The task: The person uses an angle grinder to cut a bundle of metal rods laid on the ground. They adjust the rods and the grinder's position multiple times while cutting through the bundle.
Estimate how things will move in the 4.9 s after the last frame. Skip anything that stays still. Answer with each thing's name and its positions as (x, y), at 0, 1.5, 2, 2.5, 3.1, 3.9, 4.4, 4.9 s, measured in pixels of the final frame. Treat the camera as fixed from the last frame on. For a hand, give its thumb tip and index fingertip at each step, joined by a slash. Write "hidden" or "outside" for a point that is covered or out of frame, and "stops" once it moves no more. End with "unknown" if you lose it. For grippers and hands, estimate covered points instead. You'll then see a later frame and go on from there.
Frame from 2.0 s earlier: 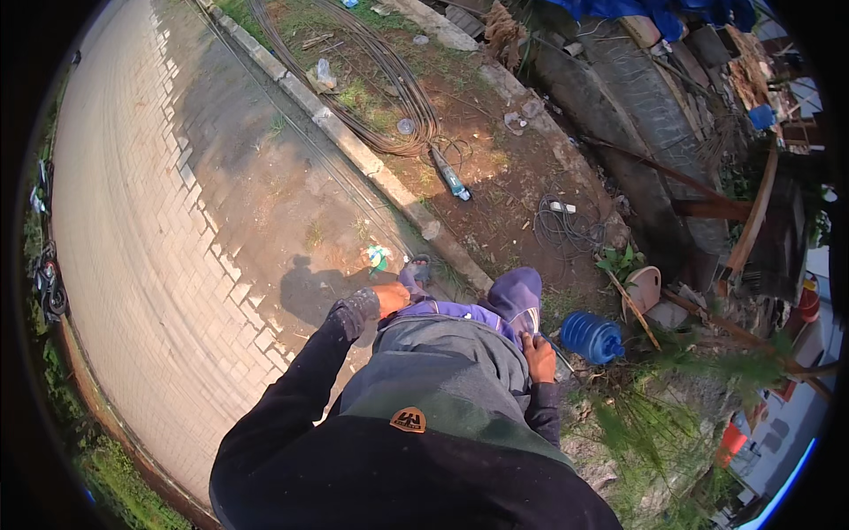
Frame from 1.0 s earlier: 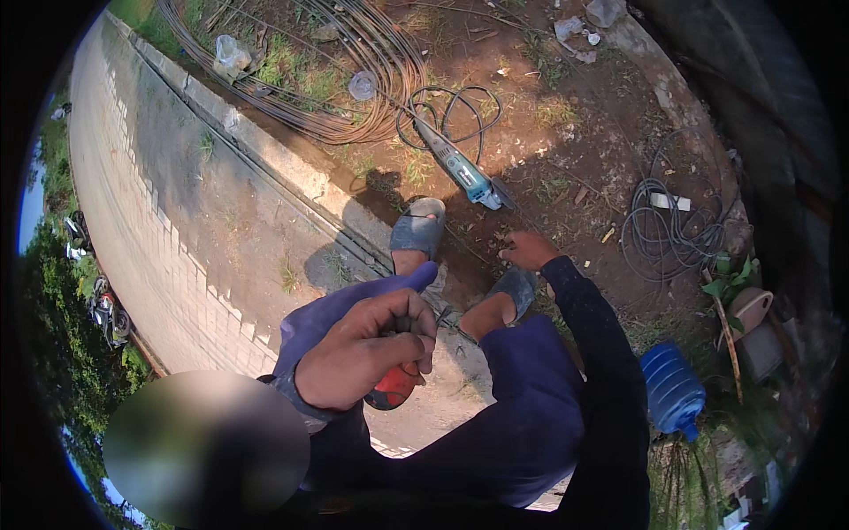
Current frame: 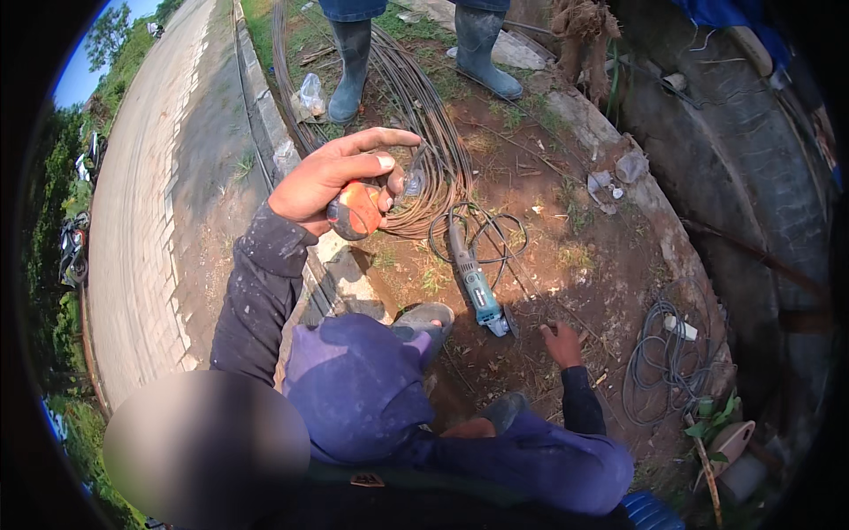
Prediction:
teal angle grinder: (475, 282) (475, 282) (469, 282) (477, 290) (585, 401) (615, 401) (575, 355) (564, 335)
orange tape measure: (356, 209) (457, 337) hidden hidden hidden (449, 290) stops
left hand: (390, 159)/(414, 141) (478, 324)/(473, 330) (410, 316)/(408, 322) (415, 316)/(412, 318) (472, 274)/(457, 264) (558, 320)/(552, 315) (560, 392)/(570, 362) (549, 350)/(546, 352)
right hand: (544, 326)/(553, 325) (521, 352)/(529, 343) (474, 316)/(496, 291) (476, 324)/(494, 309) (561, 434)/(584, 412) (625, 404)/(620, 386) (579, 362)/(570, 356) (579, 377)/(603, 358)

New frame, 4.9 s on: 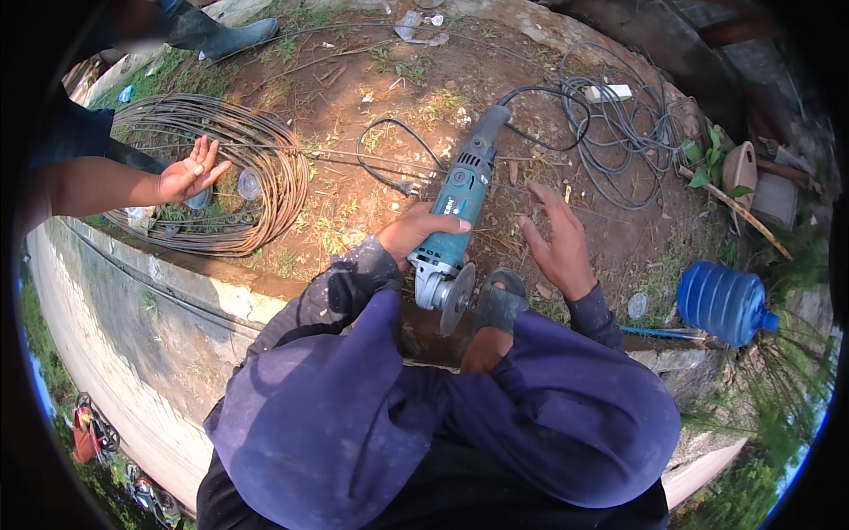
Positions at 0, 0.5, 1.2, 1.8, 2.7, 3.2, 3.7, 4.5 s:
teal angle grinder: (459, 201) (472, 222) (463, 249) (347, 259) (241, 346) (239, 297) (352, 182) (346, 155)
left hand: (465, 225)/(469, 226) (465, 222)/(485, 241) (480, 288)/(486, 227) (331, 242)/(355, 227) (203, 352)/(218, 333) (227, 271)/(242, 270) (371, 163)/(363, 172) (354, 173)/(335, 154)
right hand: (526, 224)/(534, 186) (486, 221)/(498, 177) (461, 281)/(480, 232) (519, 295)/(525, 280) (658, 136)/(667, 139) (805, 169)/(771, 123) outside/(749, 440) (504, 262)/(511, 262)

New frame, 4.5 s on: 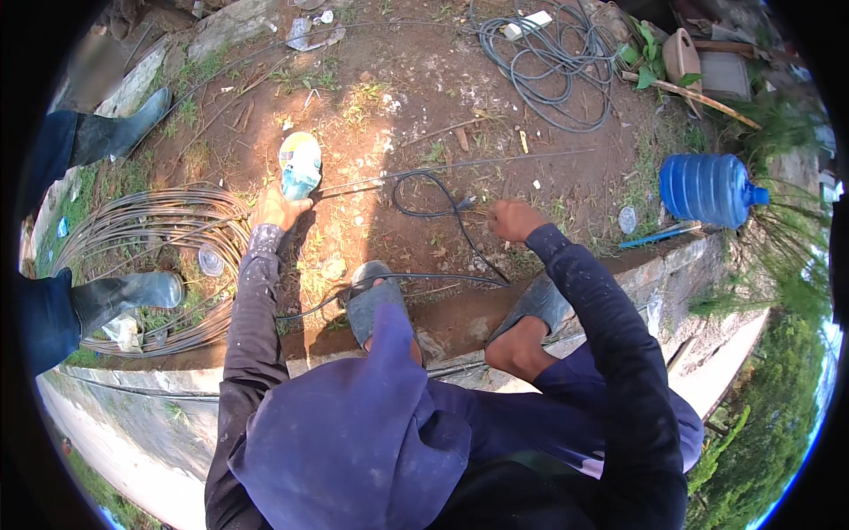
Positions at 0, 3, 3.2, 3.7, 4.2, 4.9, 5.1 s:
teal angle grinder: (295, 188) (277, 124) (311, 99) stops
left hand: (309, 202)/(283, 190) (303, 134)/(282, 118) (436, 65)/(428, 48) (505, 17)/(493, 18) (530, 58)/(525, 49) (512, 19)/(506, 4) (509, 41)/(498, 26)
right hand: (491, 228)/(497, 224) (658, 81)/(651, 81) (569, 78)/(568, 81) (564, 73)/(564, 74) (538, 29)/(542, 21) (563, 54)/(570, 47) (554, 36)/(557, 32)

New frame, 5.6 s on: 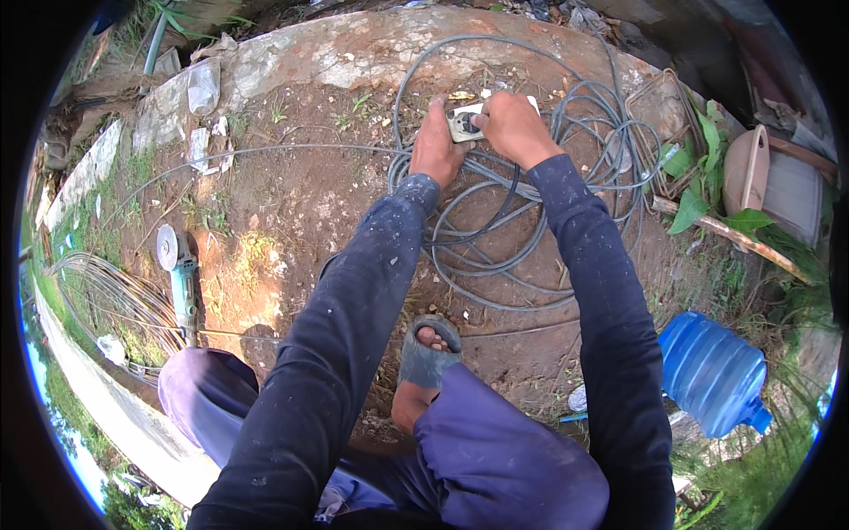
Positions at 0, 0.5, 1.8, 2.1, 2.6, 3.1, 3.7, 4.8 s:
teal angle grinder: (183, 285) (183, 285) (176, 307) (180, 302) (152, 246) (140, 338) (147, 422) outside
white power strip: (486, 119) (484, 123) (460, 137) stops
left hand: (470, 141)/(443, 98) (469, 147)/(439, 94) (194, 420)/(185, 413) (163, 414)/(157, 412) (168, 394)/(163, 389) (173, 401)/(168, 395) (128, 355)/(124, 343) (128, 256)/(132, 249)
right hand: (477, 121)/(489, 118) (473, 122)/(478, 116) (187, 293)/(217, 279) (184, 286)/(201, 279) (141, 254)/(124, 214) (314, 464)/(322, 431) (156, 470)/(170, 469) outside

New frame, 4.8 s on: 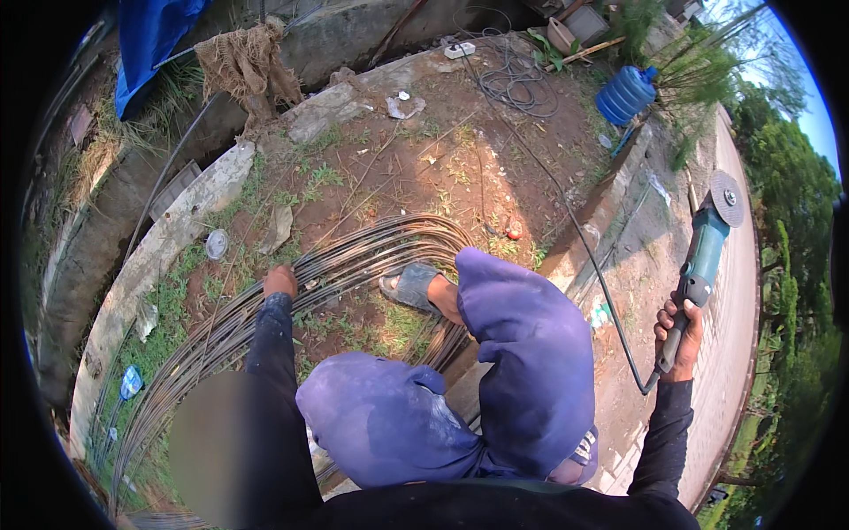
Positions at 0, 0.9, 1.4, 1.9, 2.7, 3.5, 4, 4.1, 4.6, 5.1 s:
teal angle grinder: (703, 258) (480, 107) (409, 263) (537, 159) (411, 310) (448, 285) (456, 304) (443, 306) (408, 327) (401, 323)
left hand: (289, 273)/(290, 267) (351, 192)/(342, 183) (413, 240)/(410, 243) (424, 231)/(421, 238) (422, 297)/(421, 302) (461, 275)/(461, 279) (470, 298)/(470, 301) (455, 301)/(456, 307) (429, 325)/(425, 329) (419, 321)/(417, 326)
right hand: (690, 304)/(674, 296) (483, 164)/(487, 159) (434, 316)/(440, 297) (553, 222)/(552, 216) (463, 343)/(468, 320) (495, 342)/(509, 314) (497, 372)/(514, 347) (483, 380)/(501, 356) (447, 387)/(461, 364) (437, 382)/(451, 364)

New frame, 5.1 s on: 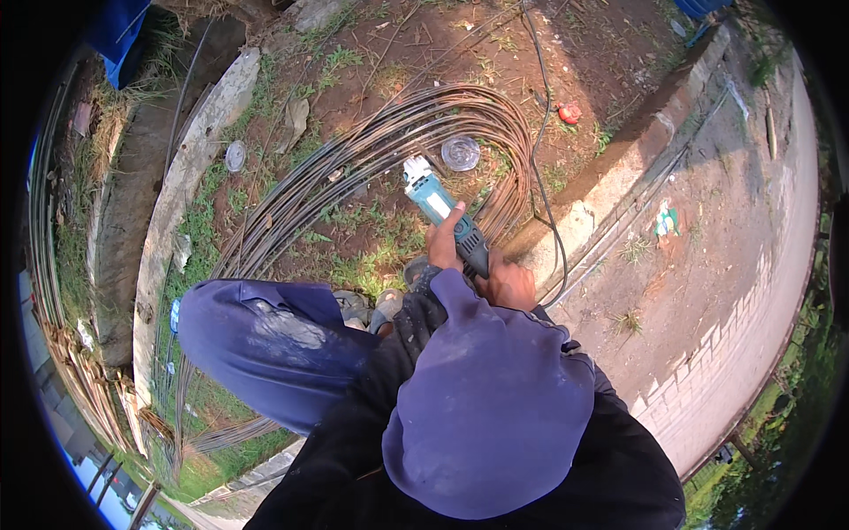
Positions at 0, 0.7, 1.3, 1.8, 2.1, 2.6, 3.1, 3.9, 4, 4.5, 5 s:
teal angle grinder: (442, 211) (450, 209) (442, 198) (453, 194) (454, 187) (450, 195) (450, 198) (443, 193) stops
left hand: (461, 209)/(461, 214) (462, 208)/(459, 208) (472, 211)/(461, 209) (475, 205)/(461, 202) (482, 197)/(466, 192) (477, 210)/(463, 205) (476, 210)/(463, 204) (441, 198)/(458, 204) stops
right hand: (479, 281)/(496, 261) (489, 282)/(497, 246) (476, 267)/(494, 244) (445, 224)/(468, 209) (455, 221)/(478, 206) (472, 265)/(503, 246) (478, 267)/(501, 245) (464, 254)/(489, 243) stops

